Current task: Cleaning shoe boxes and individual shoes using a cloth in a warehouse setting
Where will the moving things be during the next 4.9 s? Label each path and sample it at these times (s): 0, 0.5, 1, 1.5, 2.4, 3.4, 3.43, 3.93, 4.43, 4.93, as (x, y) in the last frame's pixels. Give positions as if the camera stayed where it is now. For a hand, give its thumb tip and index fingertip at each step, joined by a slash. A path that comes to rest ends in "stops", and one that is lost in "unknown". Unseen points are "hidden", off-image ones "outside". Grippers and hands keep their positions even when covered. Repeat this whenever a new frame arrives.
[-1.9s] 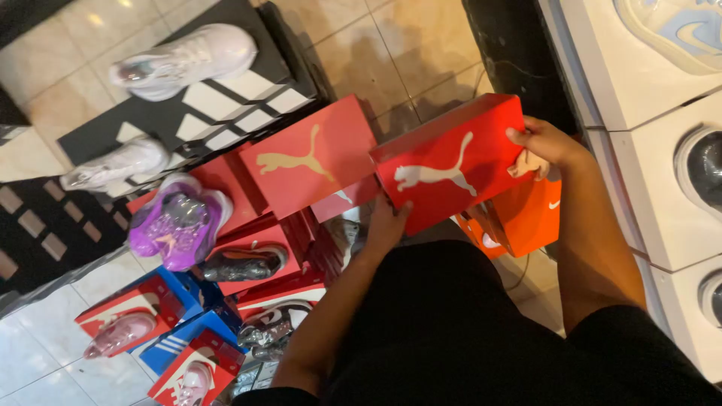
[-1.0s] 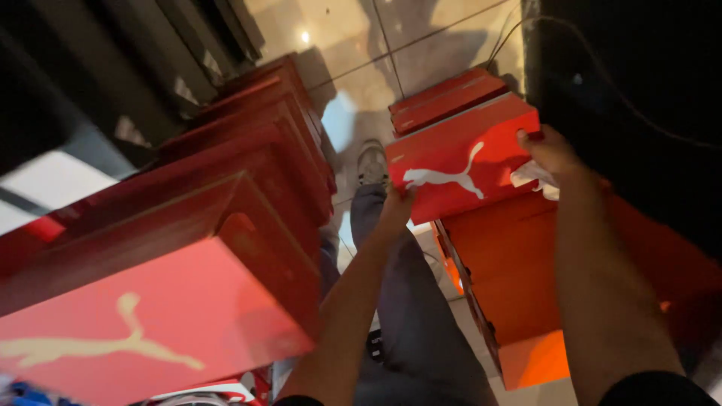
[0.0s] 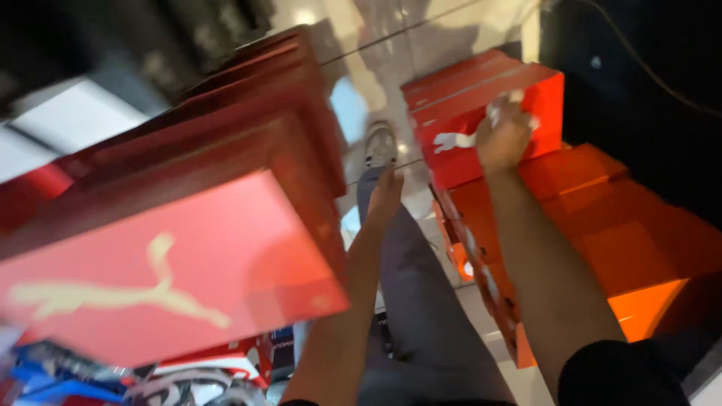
pale pink cloth: (508, 111) (443, 157) (397, 190) (371, 179) outside hidden hidden hidden hidden outside
red Puma shoe box with white logo: hidden hidden (313, 178) (312, 177) outside outside outside outside outside outside
left hand: (394, 185)/(393, 174) (324, 227)/(322, 221) (293, 212)/(277, 209) (283, 211)/(290, 216) outside outside outside outside outside outside
right hand: (489, 116)/(496, 104) (365, 188)/(368, 179) (388, 161)/(394, 155) (354, 165)/(366, 134) outside unknown

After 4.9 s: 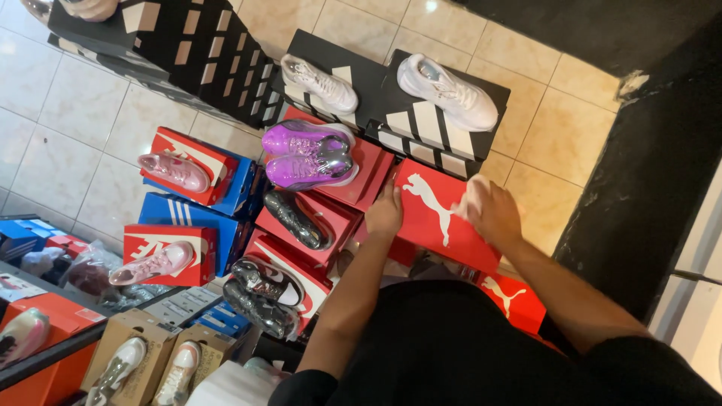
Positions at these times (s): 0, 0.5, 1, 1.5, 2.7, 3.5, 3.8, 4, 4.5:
pale pink cloth: (478, 200) (455, 180) (432, 224) (464, 242) (439, 239) (405, 215) (425, 188) (441, 185) (501, 205)
red Puma shoe box with white logo: (447, 215) (447, 212) (457, 221) (469, 226) (483, 218) (471, 229) (469, 226) (465, 224) (471, 221)
left hand: (399, 187)/(393, 183) (395, 187)/(389, 180) (407, 188)/(401, 179) (422, 192)/(416, 181) (433, 185)/(426, 179) (395, 199)/(391, 195) (431, 173)/(419, 170) (467, 174)/(453, 173) (519, 199)/(504, 199)
right hand: (463, 202)/(466, 183) (442, 171)/(443, 178) (419, 242)/(412, 216) (444, 259)/(445, 234) (442, 229)/(437, 222) (480, 247)/(508, 221) (463, 253)/(489, 220) (461, 253)/(488, 221) (464, 255)/(489, 233)

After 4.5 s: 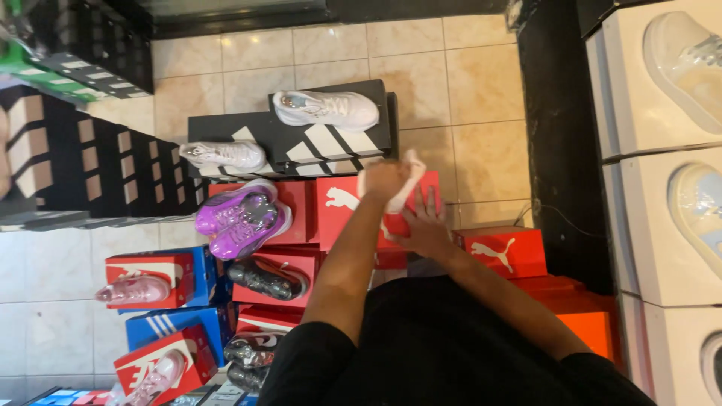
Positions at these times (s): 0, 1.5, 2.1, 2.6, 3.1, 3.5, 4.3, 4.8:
pale pink cloth: (399, 180) (421, 129) (393, 129) (391, 118) (388, 120) (345, 170) (499, 246) (485, 234)
red Puma shoe box with white logo: (378, 211) (365, 200) (366, 197) (372, 191) (370, 189) (375, 178) (394, 200) (409, 208)
left hand: (407, 168)/(400, 174) (288, 140)/(289, 133) (279, 155)/(283, 153) (279, 156)/(285, 155) (279, 158)/(285, 157) (279, 161)/(286, 160) (326, 238)/(325, 213) (371, 227)/(356, 217)
right hand: (387, 242)/(400, 211) (399, 163)/(426, 131) (379, 164)/(372, 140) (370, 156)/(364, 129) (372, 156)/(361, 132) (354, 189)/(336, 175) (479, 199)/(470, 209) (457, 213)/(460, 196)

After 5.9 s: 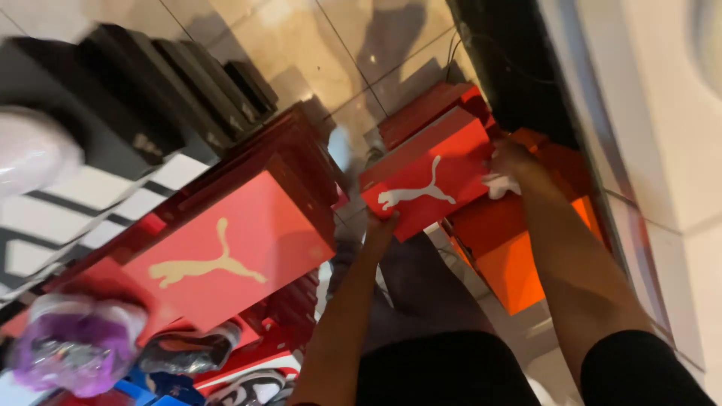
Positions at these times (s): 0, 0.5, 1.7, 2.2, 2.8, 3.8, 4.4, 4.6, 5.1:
pale pink cloth: (501, 185) (490, 170) (395, 241) (381, 190) (375, 190) (332, 229) (333, 257) (365, 296) (411, 384)
red Puma shoe box with white logo: (431, 176) (440, 168) (497, 118) stops
red Puma shoe box with white logo: hidden hidden (279, 248) (279, 248) (280, 254) (290, 286) (278, 316) (282, 387) outside
left hand: (404, 213)/(382, 206) (412, 189)/(390, 187) (342, 244)/(340, 241) (332, 204)/(328, 202) (314, 204)/(312, 205) (314, 233)/(313, 238) (326, 248)/(317, 253) (339, 309)/(324, 314) (330, 405)/(306, 403)
right hand: (478, 174)/(484, 153) (484, 144)/(491, 130) (373, 242)/(381, 222) (364, 190)/(368, 173) (360, 190)/(365, 175) (321, 233)/(328, 223) (322, 259)/(334, 248) (355, 296)/(362, 291) (392, 381)/(396, 371)

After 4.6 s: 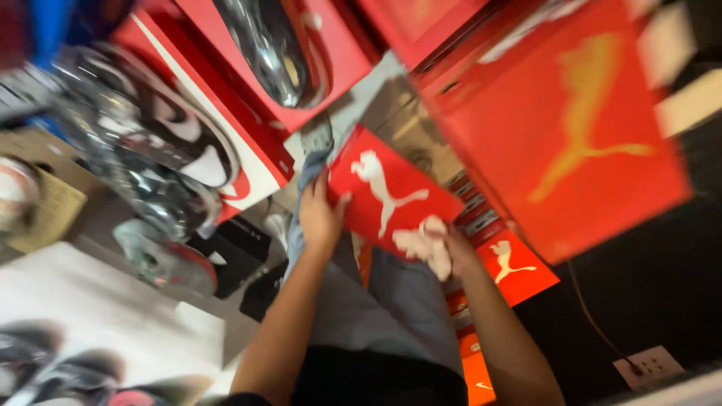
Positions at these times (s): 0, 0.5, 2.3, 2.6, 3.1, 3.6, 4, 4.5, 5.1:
pale pink cloth: (426, 246) outside (715, 214) outside outside (660, 309) (720, 341) outside (650, 379)
red Puma shoe box with white logo: (390, 194) hidden hidden hidden hidden hidden outside outside outside
left hand: (349, 196)/(324, 170) (489, 347)/(447, 287) (661, 214)/(579, 176) (663, 207)/(576, 171) (653, 209)/(563, 178) (649, 207)/(591, 167) (649, 207)/(607, 171) (627, 199)/(614, 160) (635, 190)/(614, 150)
right hand: (424, 232)/(423, 236) outside outside/(677, 153) outside outside (677, 264)/(663, 302) (690, 360)/(718, 319) (713, 373)/outside (661, 369)/(666, 347)

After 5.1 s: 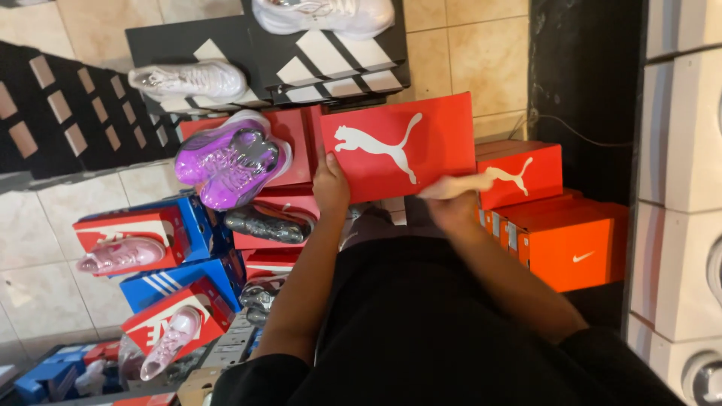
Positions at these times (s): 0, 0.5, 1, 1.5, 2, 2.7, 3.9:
pale pink cloth: (456, 185) (376, 232) (319, 132) (342, 200) (311, 144) (338, 89) (253, 233)
red Puma shoe box with white logo: (398, 149) (406, 146) (411, 144) (414, 150) (410, 144) (386, 148) (406, 166)
left hand: (332, 154)/(323, 146) (333, 171)/(317, 159) (328, 149)/(317, 138) (342, 203)/(352, 206) (347, 158)/(340, 153) (358, 104)/(339, 70) (222, 221)/(241, 218)
right hand: (447, 178)/(445, 166) (367, 249)/(360, 210) (451, 158)/(472, 131) (450, 162)/(489, 120) (502, 88)/(501, 64) (441, 118)/(443, 95) (471, 151)/(466, 120)

